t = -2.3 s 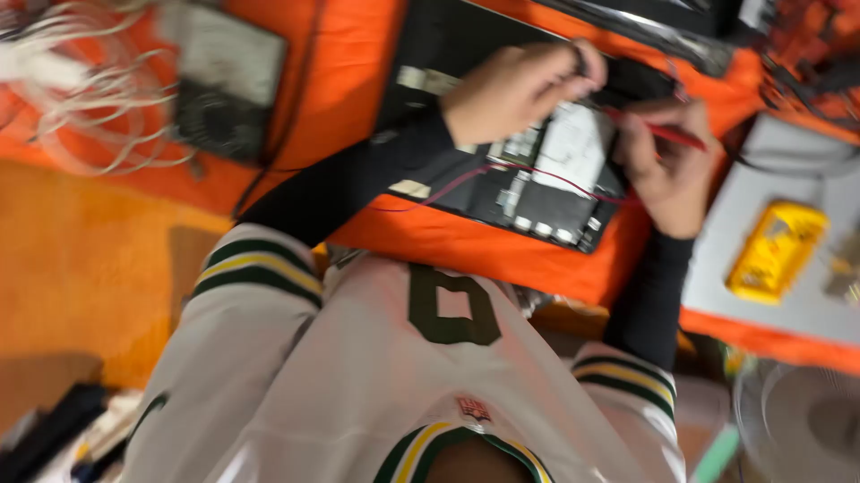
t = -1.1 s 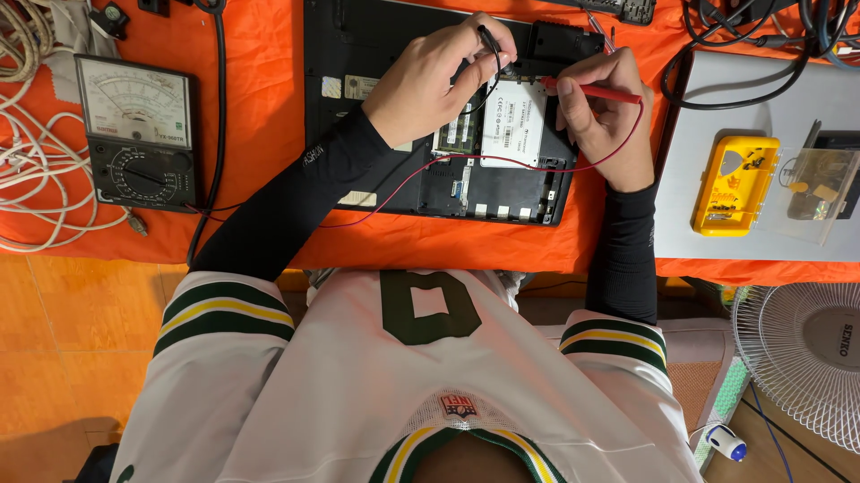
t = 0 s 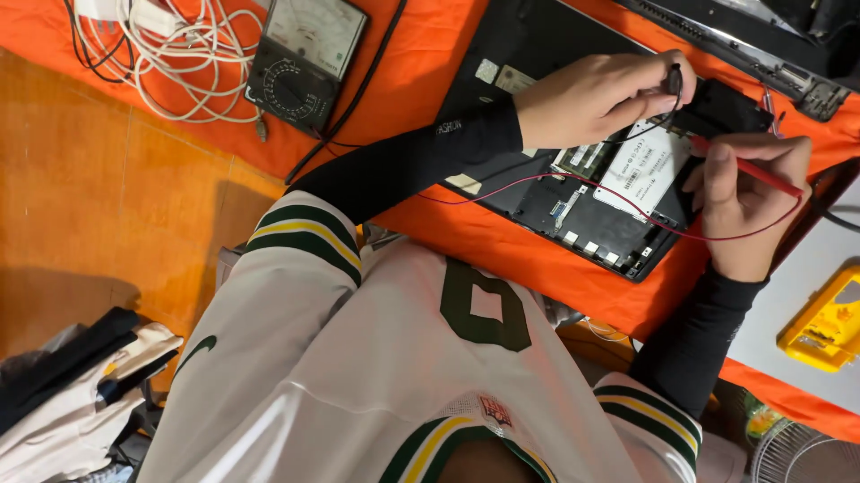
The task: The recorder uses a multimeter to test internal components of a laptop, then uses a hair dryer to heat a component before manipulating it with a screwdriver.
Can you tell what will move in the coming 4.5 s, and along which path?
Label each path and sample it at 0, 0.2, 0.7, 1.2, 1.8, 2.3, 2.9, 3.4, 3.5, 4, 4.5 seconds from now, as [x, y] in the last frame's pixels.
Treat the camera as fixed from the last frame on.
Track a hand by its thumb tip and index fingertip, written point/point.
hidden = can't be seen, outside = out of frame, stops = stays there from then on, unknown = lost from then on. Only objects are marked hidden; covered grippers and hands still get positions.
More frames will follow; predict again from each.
red multimeter probe: [747, 166] [751, 164] [756, 161] [751, 163] [754, 173] [748, 166] [739, 170] [731, 173] [730, 174] [728, 175] [729, 164]
black multimeter probe: [675, 83] [674, 79] [677, 73] [671, 71] [679, 78] [671, 74] [655, 81] [657, 87] [655, 88] [651, 97] [652, 89]
left hand: [671, 104]/[676, 93] [676, 105]/[681, 93] [675, 89]/[686, 86] [673, 86]/[677, 86] [674, 102]/[670, 94] [672, 95]/[671, 90] [653, 101]/[664, 94] [654, 106]/[663, 102] [653, 106]/[661, 103] [649, 111]/[660, 107] [655, 104]/[668, 96]
right hand: [718, 152]/[735, 161] [724, 148]/[741, 157] [729, 140]/[745, 153] [724, 142]/[737, 156] [725, 161]/[742, 169] [721, 145]/[735, 159] [712, 149]/[729, 156] [703, 158]/[714, 166] [703, 158]/[716, 166] [697, 161]/[717, 164] [697, 150]/[718, 153]

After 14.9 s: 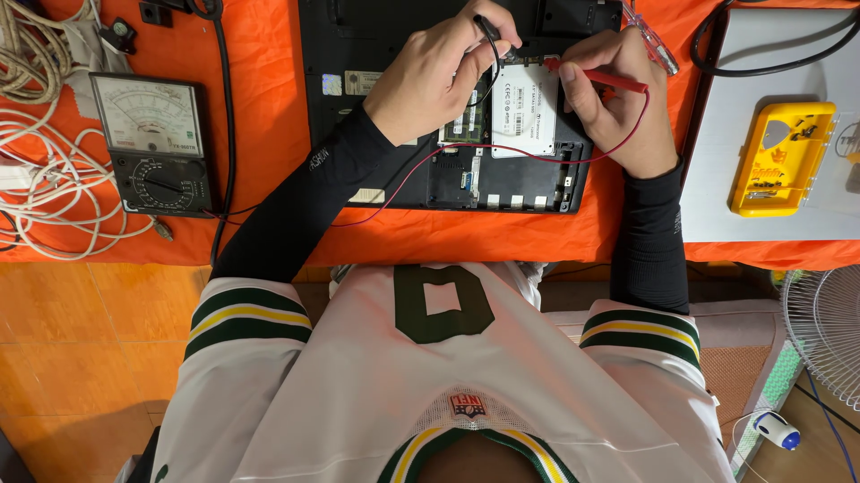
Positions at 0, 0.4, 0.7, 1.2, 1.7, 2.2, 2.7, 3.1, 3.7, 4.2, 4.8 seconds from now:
left hand: [495, 43]/[501, 33] [495, 42]/[501, 33] [495, 41]/[500, 35] [494, 43]/[500, 33] [496, 43]/[502, 33] [494, 42]/[501, 36] [493, 41]/[498, 32] [488, 40]/[495, 34] [498, 53]/[498, 46] [495, 56]/[493, 47] [477, 46]/[490, 39]
right hand: [563, 66]/[588, 70] [566, 69]/[587, 69] [563, 66]/[588, 70] [567, 71]/[589, 71] [567, 70]/[589, 70] [562, 66]/[587, 69] [566, 69]/[589, 69] [565, 70]/[587, 69] [576, 91]/[599, 94] [566, 79]/[595, 83] [562, 75]/[589, 75]

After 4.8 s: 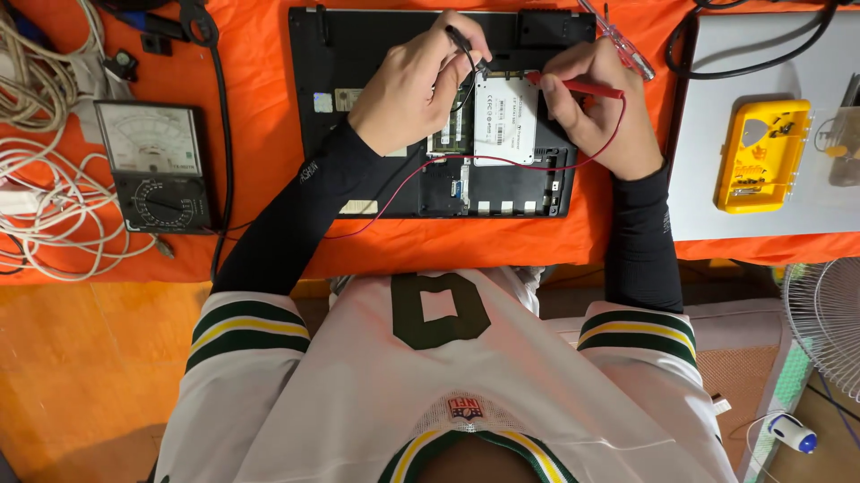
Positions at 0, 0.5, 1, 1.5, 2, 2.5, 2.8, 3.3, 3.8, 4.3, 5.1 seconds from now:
red multimeter probe: [576, 86] [577, 87] [575, 92] [571, 97] [571, 101] [563, 101] [559, 101] [556, 100] [572, 88] [579, 68] [600, 54]
black multimeter probe: [461, 43] [462, 46] [462, 51] [464, 62] [463, 65] [460, 67] [466, 68] [467, 67] [445, 45] [428, 30] [453, 25]
left hand: [463, 55]/[474, 48] [459, 57]/[472, 51] [466, 61]/[474, 56] [464, 72]/[473, 65] [467, 78]/[474, 71] [463, 79]/[473, 71] [467, 83]/[477, 70] [467, 81]/[479, 74] [452, 55]/[447, 59] [447, 41]/[450, 32] [467, 42]/[468, 31]
right hand: [546, 79]/[571, 79] [542, 81]/[567, 81] [546, 93]/[562, 87] [541, 100]/[558, 94] [540, 103]/[559, 97] [533, 104]/[549, 98] [530, 103]/[547, 95] [529, 104]/[544, 93] [542, 91]/[549, 88] [554, 64]/[551, 57] [580, 39]/[582, 29]

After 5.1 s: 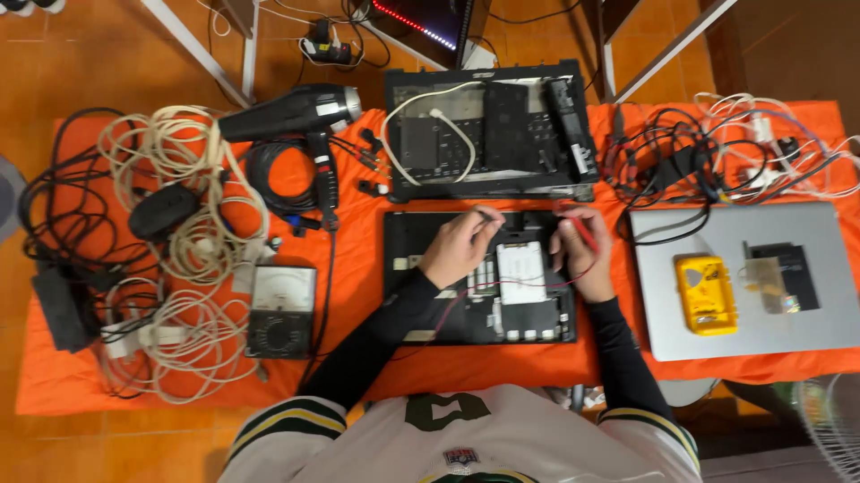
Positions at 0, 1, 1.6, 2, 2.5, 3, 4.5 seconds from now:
red multimeter probe: [580, 229] [594, 210] [591, 206] [589, 223] [579, 227] stops
black multimeter probe: [485, 216] [494, 218] [492, 212] [504, 218] stops
left hand: [494, 225]/[495, 219] [498, 231]/[504, 224] [502, 219]/[506, 218] [511, 224]/[513, 221] stops
right hand: [566, 222]/[566, 216] [578, 203]/[581, 194] [578, 204]/[575, 200] [572, 220]/[570, 221] [564, 224]/[567, 224] [556, 230]/[562, 229] [555, 233]/[556, 231]

